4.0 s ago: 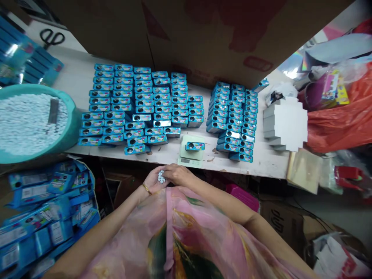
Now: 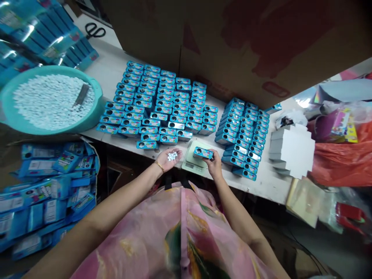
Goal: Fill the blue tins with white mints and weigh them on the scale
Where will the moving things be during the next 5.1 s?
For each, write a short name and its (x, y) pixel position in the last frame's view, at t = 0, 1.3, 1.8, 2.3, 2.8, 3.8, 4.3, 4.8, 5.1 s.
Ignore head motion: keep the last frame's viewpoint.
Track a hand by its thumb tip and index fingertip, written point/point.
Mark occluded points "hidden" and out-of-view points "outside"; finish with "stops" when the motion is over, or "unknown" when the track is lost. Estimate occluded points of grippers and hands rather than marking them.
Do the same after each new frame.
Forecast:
handful of white mints: (172, 156) hidden (184, 169) (174, 171) (161, 171) (164, 178) (157, 170) (161, 166) (167, 167)
blue mint tin: (203, 153) (205, 155) (205, 155) (205, 155) (205, 155) (205, 155) (171, 149) (167, 146) (167, 146)
left hand: (174, 150)/(177, 148) (182, 178)/(187, 173) (190, 169)/(194, 163) (179, 169)/(183, 163) (165, 167)/(167, 163) (169, 177)/(174, 171) (161, 167)/(163, 160) (165, 163)/(166, 157) (172, 164)/(174, 158)
right hand: (206, 157)/(208, 151) (184, 180)/(181, 173) (198, 165)/(195, 163) (208, 154)/(205, 153) (218, 160)/(216, 157) (205, 169)/(205, 162) (174, 155)/(172, 146) (229, 141)/(229, 137) (227, 142)/(224, 139)

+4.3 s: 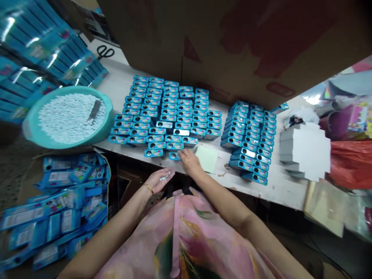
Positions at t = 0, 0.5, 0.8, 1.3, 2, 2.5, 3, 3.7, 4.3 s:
handful of white mints: (164, 177) (168, 173) (174, 174) (176, 179) (174, 178) (180, 172) (186, 167) (193, 160) (188, 162)
blue mint tin: hidden hidden (232, 142) (205, 159) (208, 158) (207, 158) (200, 158) (208, 158) (213, 157)
left hand: (168, 174)/(170, 167) (172, 170)/(173, 163) (179, 171)/(180, 165) (182, 176)/(183, 170) (176, 174)/(180, 169) (182, 165)/(187, 163) (194, 154)/(198, 155) (198, 154)/(203, 154) (190, 156)/(194, 154)
right hand: (180, 161)/(178, 153) (236, 145)/(235, 140) (233, 146)/(230, 143) (208, 163)/(204, 160) (226, 170)/(223, 168) (210, 162)/(210, 154) (197, 172)/(189, 166) (207, 170)/(198, 162) (216, 163)/(219, 155)

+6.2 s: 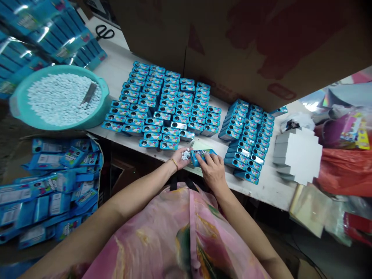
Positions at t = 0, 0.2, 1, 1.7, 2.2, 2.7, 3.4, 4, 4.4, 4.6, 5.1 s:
handful of white mints: (186, 154) (186, 154) (171, 168) (167, 169) (179, 170) (189, 169) (186, 158) (161, 169) (173, 170) (180, 171) (171, 163)
left hand: (189, 149)/(192, 148) (189, 148)/(191, 147) (173, 162)/(176, 161) (170, 164)/(173, 162) (184, 166)/(186, 165) (195, 166)/(197, 164) (192, 154)/(195, 150) (166, 164)/(168, 163) (178, 166)/(182, 163) (187, 167)/(189, 166) (175, 161)/(180, 156)
right hand: (202, 164)/(196, 155) (204, 164)/(201, 153) (218, 171)/(220, 166) (214, 169)/(218, 161) (189, 170)/(185, 164) (197, 165)/(195, 164) (212, 156)/(208, 153) (211, 162)/(215, 151) (187, 167)/(183, 163) (186, 168)/(183, 166) (218, 155)/(215, 152)

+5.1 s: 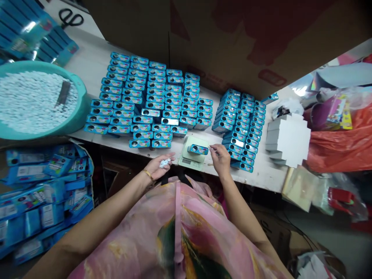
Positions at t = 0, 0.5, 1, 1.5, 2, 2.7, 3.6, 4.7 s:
handful of white mints: (164, 163) (158, 170) (169, 166) (178, 162) (173, 162) (187, 160) (186, 174) (191, 166)
blue mint tin: (198, 150) (198, 150) (200, 140) (195, 132) (180, 136) stops
blue mint tin: hidden hidden hidden hidden (216, 130) (212, 146) (217, 146) (217, 146)
pale green digital scale: (194, 153) (194, 153) (195, 154) (206, 154) stops
left hand: (169, 159)/(173, 154) (164, 164)/(166, 161) (185, 155)/(186, 152) (182, 155)/(182, 153) (177, 157)/(178, 153) (190, 154)/(193, 153) (190, 169)/(193, 168) (192, 161)/(197, 159)
right hand: (211, 150)/(209, 147) (201, 157)/(203, 145) (205, 145)/(204, 136) (201, 136)/(198, 127) (209, 132)/(208, 127) (216, 149)/(212, 148) (191, 175)/(188, 171) (228, 148)/(225, 146)

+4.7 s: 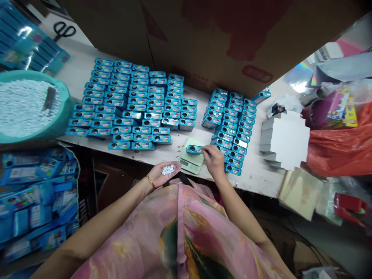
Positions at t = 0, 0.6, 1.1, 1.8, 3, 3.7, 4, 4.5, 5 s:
handful of white mints: (169, 170) (170, 169) (148, 173) (151, 170) (156, 168) (160, 168) (174, 157) (177, 152) (180, 152)
blue mint tin: (196, 149) (196, 149) (187, 151) (160, 147) stops
blue mint tin: hidden hidden hidden (210, 121) (199, 148) (199, 149) (191, 150) (188, 148) (196, 148)
left hand: (171, 165)/(176, 163) (173, 163)/(178, 161) (151, 168)/(153, 165) (153, 164)/(157, 161) (157, 162)/(162, 160) (160, 161)/(165, 160) (175, 150)/(178, 150) (180, 145)/(184, 145) (182, 145)/(184, 144)
right hand: (205, 151)/(201, 149) (185, 164)/(180, 161) (190, 156)/(187, 146) (211, 122)/(209, 121) (206, 154)/(209, 143) (204, 152)/(203, 145) (190, 160)/(182, 152) (186, 160)/(177, 154) (195, 157)/(187, 149)

